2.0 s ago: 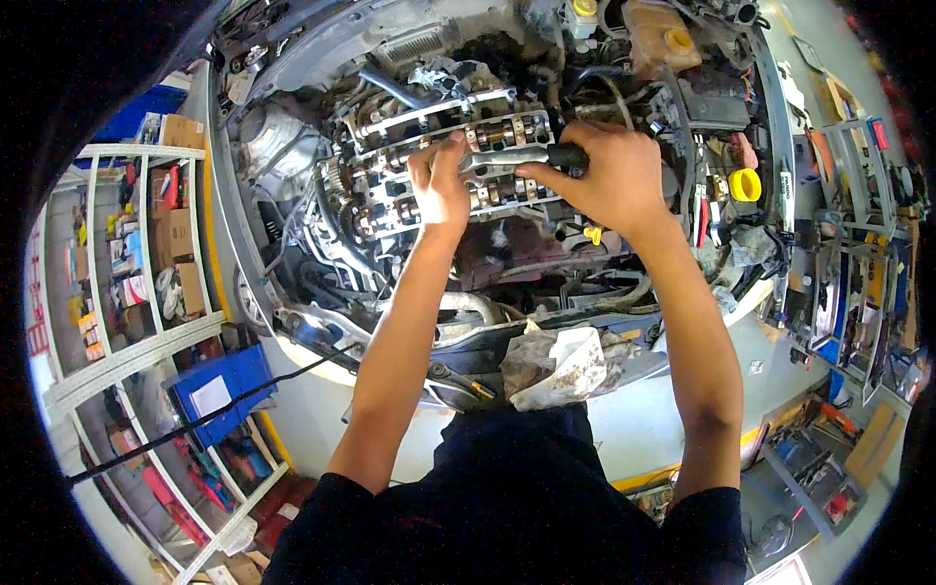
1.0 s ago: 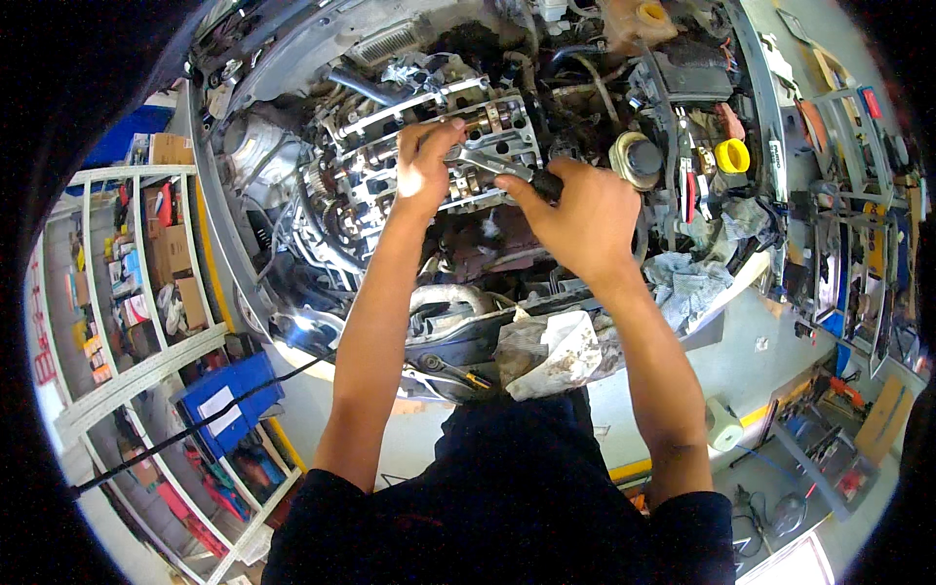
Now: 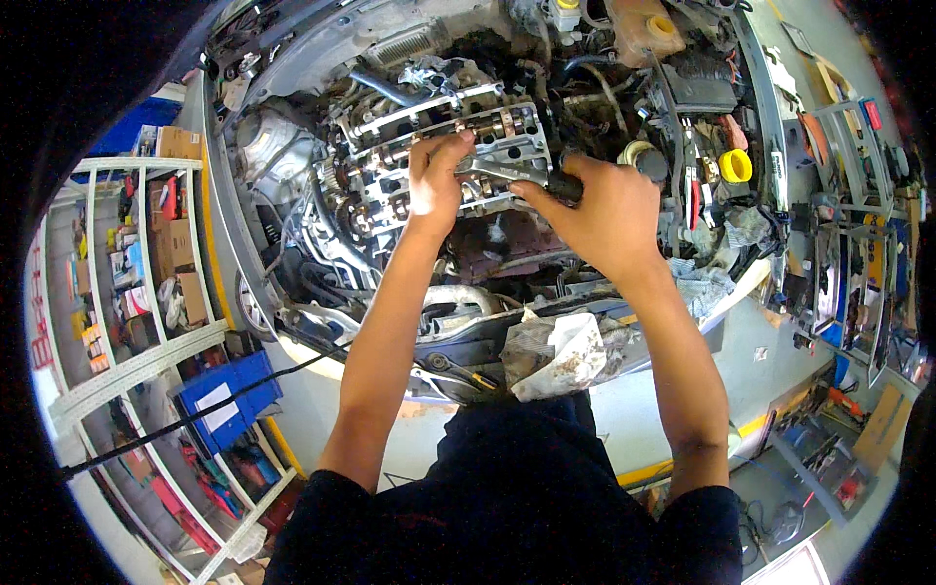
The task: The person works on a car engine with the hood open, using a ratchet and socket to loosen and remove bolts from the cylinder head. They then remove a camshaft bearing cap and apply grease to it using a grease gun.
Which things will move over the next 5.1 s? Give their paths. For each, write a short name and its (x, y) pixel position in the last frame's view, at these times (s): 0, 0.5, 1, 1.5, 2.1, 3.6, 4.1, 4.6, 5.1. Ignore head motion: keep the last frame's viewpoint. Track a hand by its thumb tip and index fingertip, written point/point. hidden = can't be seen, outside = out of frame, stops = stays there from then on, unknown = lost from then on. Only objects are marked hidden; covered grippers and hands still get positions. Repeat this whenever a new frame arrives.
ratchet wrench with black grip and extension: (521, 174) (514, 176) (527, 183) (522, 188) (577, 147) (591, 134) (591, 170) (591, 163) (604, 178)
left hand: (463, 145)/(464, 143) (478, 165)/(474, 164) (497, 170)/(495, 164) (489, 165)/(486, 167) (530, 130)/(528, 118) (531, 95)/(522, 102) (531, 137)/(527, 138) (545, 141)/(549, 166) (567, 150)/(566, 168)
right hand: (521, 192)/(573, 188) (539, 187)/(575, 163) (543, 196)/(584, 182) (543, 201)/(585, 186) (590, 166)/(631, 161) (591, 152)/(630, 148) (599, 189)/(639, 184) (620, 172)/(643, 140) (611, 194)/(654, 184)

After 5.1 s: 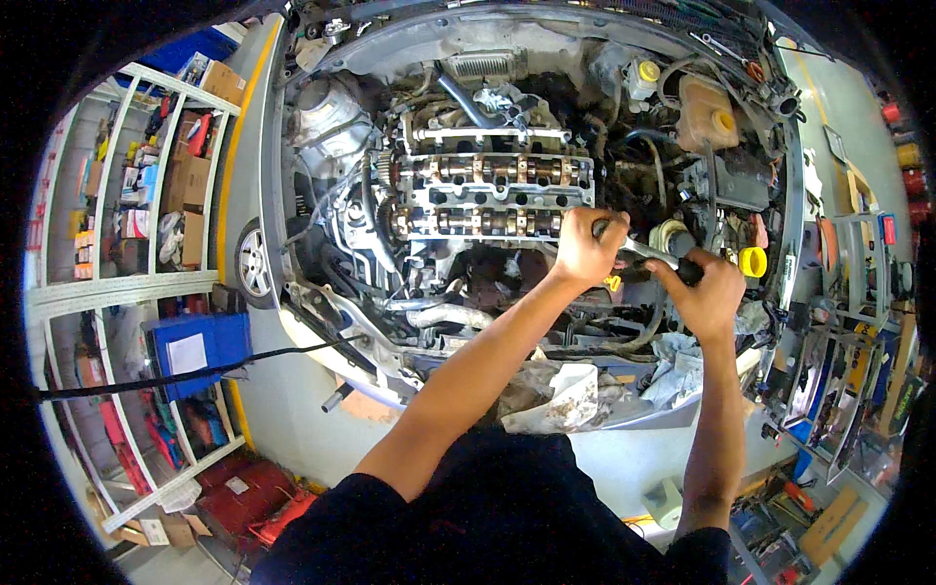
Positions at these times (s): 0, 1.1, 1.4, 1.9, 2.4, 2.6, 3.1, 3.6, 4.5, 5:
ratchet wrench with black grip and extension: (652, 253) (669, 324) (626, 432) (615, 401) (617, 413) stops
bunch of metal camshaft bearing caps: hidden hidden (727, 257) (727, 257) (727, 257) (727, 257) (713, 242) (716, 329) (574, 554) (561, 551)
left hand: (626, 219)/(618, 233) (640, 267)/(618, 269) (636, 408)/(611, 379) (543, 406)/(546, 373) (542, 410)/(539, 378) (543, 412)/(536, 381) (531, 468)/(514, 450) (553, 474)/(541, 452) (575, 542)/(586, 529) (564, 533)/(570, 521)
right hand: (652, 267)/(687, 266) (663, 328)/(691, 303) (612, 421)/(619, 414) (608, 395)/(594, 407) (631, 395)/(635, 390) (699, 327)/(704, 323) (707, 246)/(720, 243) (703, 330)/(709, 309) (614, 536)/(581, 507) (593, 532)/(570, 508)

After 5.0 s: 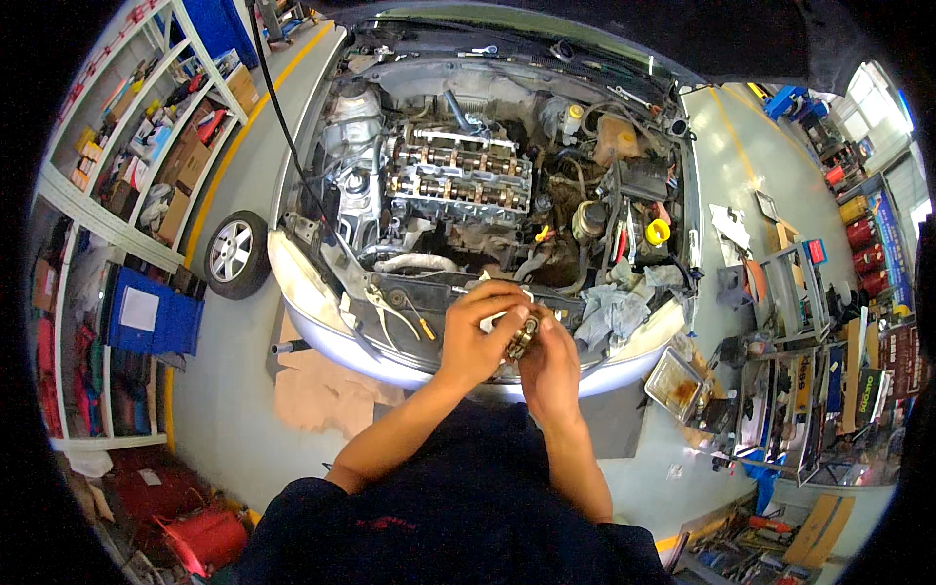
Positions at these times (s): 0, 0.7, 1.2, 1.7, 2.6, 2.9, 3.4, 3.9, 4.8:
bunch of metal camshaft bearing caps: (522, 335) (550, 355) (523, 332) (516, 321) (559, 364) (554, 440) (549, 463) (587, 479) (534, 356)
stained white rag: (490, 314) (491, 330) (497, 320) (498, 314) (503, 339) (503, 339) (503, 339) (503, 339) (515, 329)
left hand: (522, 309)/(526, 303) (462, 348)/(451, 339) (505, 327)/(501, 321) (507, 314)/(505, 309) (470, 332)/(469, 321) (488, 401)/(483, 394) (506, 393)/(500, 388) (433, 407)/(426, 402) (488, 347)/(481, 344)
right hand: (549, 319)/(524, 302) (576, 346)/(551, 340) (541, 322)/(519, 319) (530, 314)/(510, 308) (556, 343)/(542, 361) (539, 442)/(537, 443) (536, 464)/(541, 463) (575, 471)/(573, 480) (551, 340)/(522, 342)

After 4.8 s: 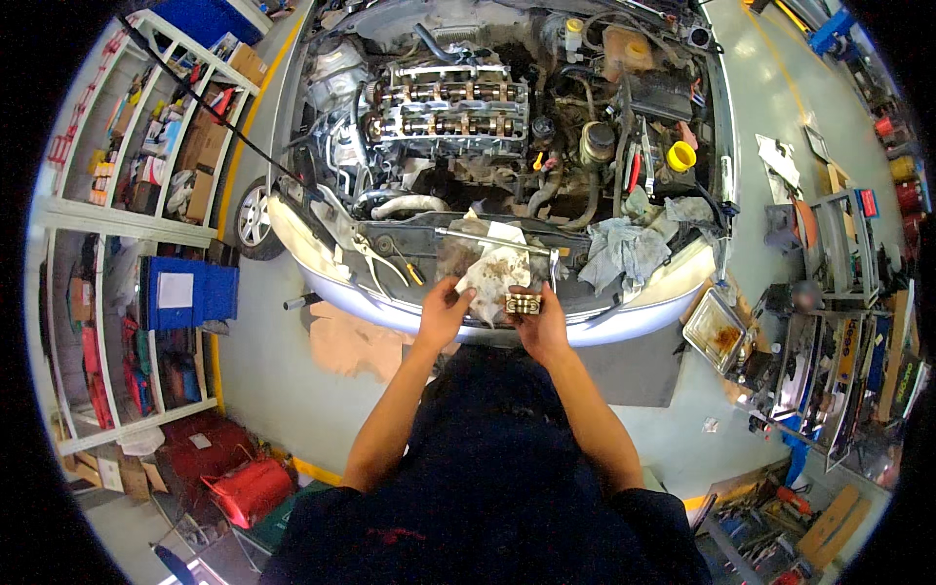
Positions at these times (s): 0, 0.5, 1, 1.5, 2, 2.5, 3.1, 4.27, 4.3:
bunch of metal camshaft bearing caps: (524, 304) (520, 299) (504, 285) (513, 283) (524, 279) (517, 279) (510, 274) (513, 258) (517, 255)
stained white rag: (494, 275) (500, 264) (495, 255) (489, 269) (493, 258) stops
left hand: (473, 294)/(468, 291) (520, 298)/(518, 290) (506, 275)/(502, 270) (488, 273)/(485, 271) (455, 266)/(455, 250) (503, 266)/(496, 268) (491, 273)/(492, 265) (481, 259)/(489, 245) (481, 258)/(489, 246)
right hand: (546, 285)/(512, 287) (537, 276)/(510, 273) (523, 257)/(490, 263) (522, 259)/(501, 262) (545, 261)/(512, 260) (539, 262)/(510, 251) (539, 266)/(509, 245) (530, 262)/(522, 231) (530, 263)/(526, 229)

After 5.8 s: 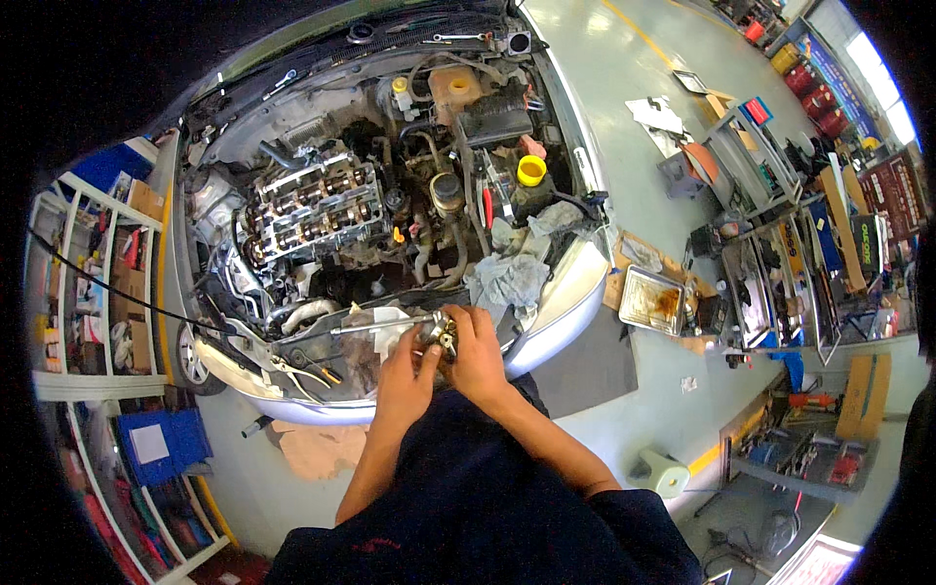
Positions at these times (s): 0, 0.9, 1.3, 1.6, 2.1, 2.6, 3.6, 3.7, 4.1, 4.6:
bunch of metal camshaft bearing caps: (445, 341) (437, 333) (433, 332) (418, 340) (396, 340) (380, 352) (351, 349) stops
caulking-style grease gun with white tube: (589, 180) (589, 180) (589, 180) (589, 188) (614, 198) (558, 221) (515, 305) stops
left hand: (437, 351)/(426, 331) (422, 329)/(428, 310) (394, 319)/(427, 306) (373, 326)/(413, 314) (365, 336)/(393, 320) (325, 353)/(367, 321) (289, 327)/(352, 320) stops
right hand: (443, 349)/(450, 307) (566, 250)/(560, 250) (585, 210)/(579, 218) (593, 218)/(587, 213) (620, 274)/(613, 230) (602, 312)/(571, 253) (596, 359)/(557, 333) (594, 356)/(556, 331) (593, 355)/(558, 329) (586, 363)/(554, 332)

